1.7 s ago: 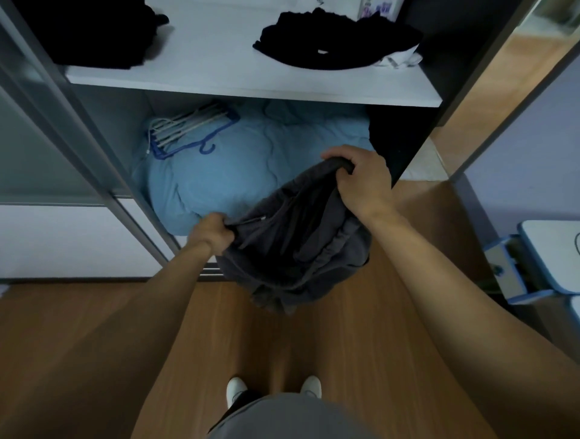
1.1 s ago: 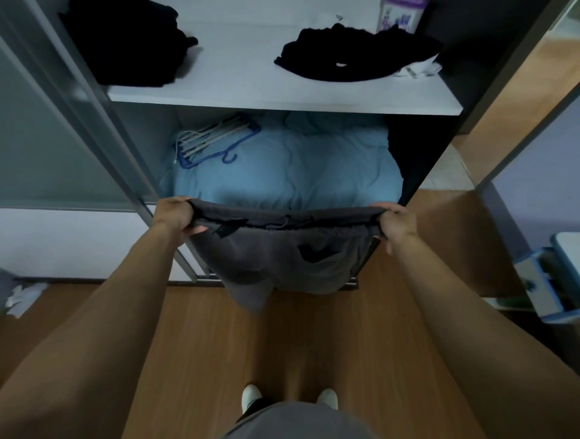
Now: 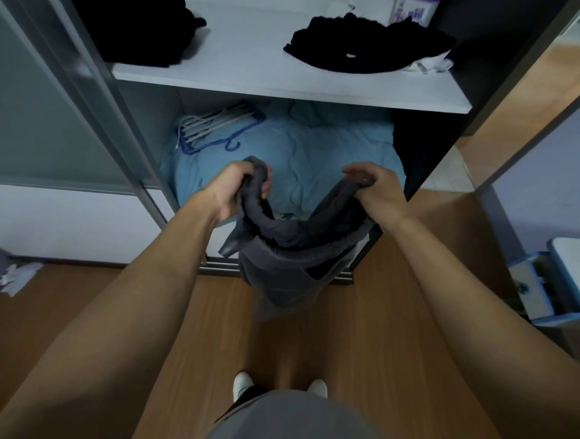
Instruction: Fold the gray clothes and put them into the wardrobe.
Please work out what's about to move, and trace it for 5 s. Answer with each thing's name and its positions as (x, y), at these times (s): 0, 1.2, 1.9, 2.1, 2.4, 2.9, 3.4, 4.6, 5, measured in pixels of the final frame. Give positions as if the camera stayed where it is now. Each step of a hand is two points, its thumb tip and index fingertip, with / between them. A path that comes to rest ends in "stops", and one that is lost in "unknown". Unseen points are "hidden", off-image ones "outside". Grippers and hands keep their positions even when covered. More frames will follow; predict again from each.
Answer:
gray sweatpants: (295, 249) (292, 242) (292, 239) (293, 238) (292, 235) (319, 230) (329, 219) (308, 254) (299, 252)
left hand: (259, 178)/(268, 177) (264, 199)/(277, 195) (258, 206)/(273, 197) (255, 198)/(264, 193) (267, 169)/(275, 174) (306, 208)/(304, 187) (302, 165)/(312, 173) (288, 210)/(289, 204) (282, 181)/(291, 190)
right hand: (354, 193)/(342, 173) (345, 201)/(331, 185) (341, 213)/(329, 202) (328, 214)/(328, 191) (326, 203)/(336, 188) (345, 179)/(338, 169) (369, 182)/(352, 181) (366, 177)/(338, 192) (331, 220)/(330, 215)

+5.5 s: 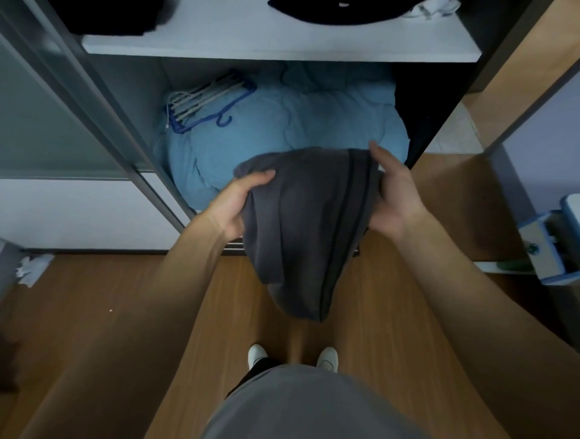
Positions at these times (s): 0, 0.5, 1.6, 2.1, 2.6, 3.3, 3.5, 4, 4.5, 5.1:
gray sweatpants: (306, 222) (303, 232) (290, 222) (291, 236) (284, 242) (295, 237) (298, 228) (279, 221) (286, 199) (288, 213)
left hand: (275, 175)/(285, 176) (273, 200)/(286, 208) (242, 167)/(264, 178) (256, 181)/(259, 173) (260, 193)/(256, 175) (254, 220)/(250, 213) (254, 208)/(252, 206) (244, 178)/(249, 170) (231, 155)/(223, 149) (239, 191)/(260, 198)
right hand: (366, 146)/(335, 159) (332, 179)/(323, 182) (319, 185)/(312, 184) (323, 194)/(339, 195) (317, 241)/(308, 211) (324, 207)/(332, 214) (338, 205)/(346, 208) (315, 219)/(318, 204) (318, 177)/(299, 175) (344, 145)/(321, 147)

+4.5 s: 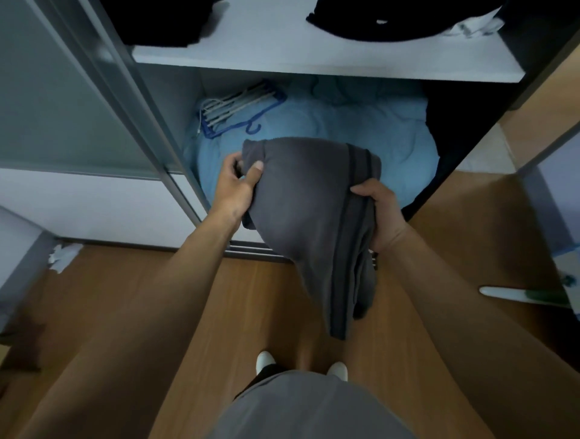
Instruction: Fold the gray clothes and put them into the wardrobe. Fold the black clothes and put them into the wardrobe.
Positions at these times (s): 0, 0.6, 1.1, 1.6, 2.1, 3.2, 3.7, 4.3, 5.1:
gray sweatpants: (315, 213) (319, 226) (265, 228) (245, 140) outside (261, 2) (250, 17) (248, 12) (248, 12)
black long-sleeved shirt: (394, 18) (394, 18) (394, 18) (394, 18) (394, 18) (394, 18) (394, 18) outside outside
left hand: (262, 164)/(255, 158) (267, 200)/(287, 208) (250, 196)/(248, 191) (204, 132)/(219, 112) outside outside (257, 1)/outside outside/(350, 13) (398, 7)/(394, 30)
right hand: (349, 193)/(330, 189) (377, 162)/(352, 162) (298, 211)/(294, 216) (285, 136)/(301, 125) outside outside (279, 0)/outside (363, 31)/(362, 35) outside

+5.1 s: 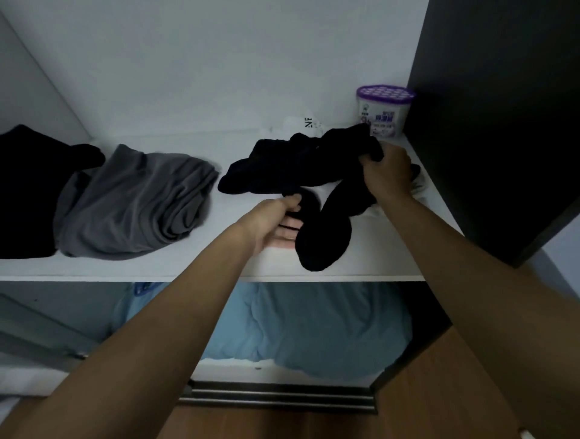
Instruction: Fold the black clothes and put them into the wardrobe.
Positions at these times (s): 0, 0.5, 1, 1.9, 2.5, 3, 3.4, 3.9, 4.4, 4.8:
black long-sleeved shirt: (322, 181) (270, 207) (223, 383) outside outside outside outside outside outside outside
left hand: (299, 197)/(304, 216) (210, 226)/(212, 210) outside outside outside outside outside outside outside outside
right hand: (368, 154)/(364, 161) (305, 233)/(295, 245) outside/(167, 438) outside outside outside outside outside outside outside

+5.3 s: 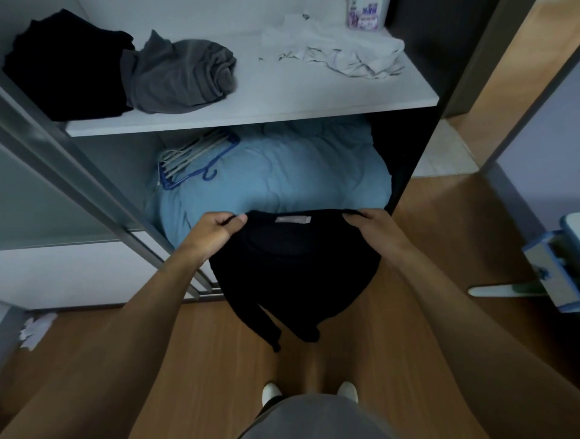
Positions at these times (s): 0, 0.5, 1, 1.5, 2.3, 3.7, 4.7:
black long-sleeved shirt: (295, 267) (292, 258) (290, 275) (295, 293) (272, 304) (280, 306) (283, 299)
left hand: (247, 216)/(237, 234) (234, 225)/(227, 230) (275, 236)/(274, 251) (297, 271)/(295, 255) (280, 255)/(278, 249) (223, 298)/(236, 294) (217, 295)/(233, 291)
right hand: (339, 214)/(335, 221) (350, 219)/(355, 220) (312, 235)/(307, 241) (301, 245)/(295, 248) (285, 260)/(286, 252) (308, 271)/(321, 271) (325, 267)/(314, 277)

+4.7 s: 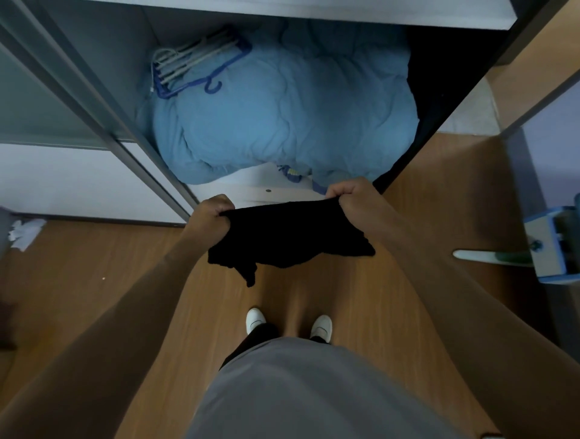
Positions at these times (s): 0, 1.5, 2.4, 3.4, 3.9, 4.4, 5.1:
black long-sleeved shirt: (288, 234) (303, 240) (293, 235) (296, 240) (298, 218) (282, 215) (228, 183)
left hand: (217, 220)/(234, 219) (284, 206)/(298, 203) (278, 170)/(285, 188) (295, 210)/(299, 207) (267, 175)/(289, 184) (250, 183)/(248, 149) (191, 173)/(189, 132)
right hand: (340, 206)/(328, 214) (282, 201)/(274, 199) (312, 205)/(311, 212) (315, 182)/(317, 185) (327, 196)/(323, 190) (320, 187)/(321, 182) (264, 171)/(258, 132)

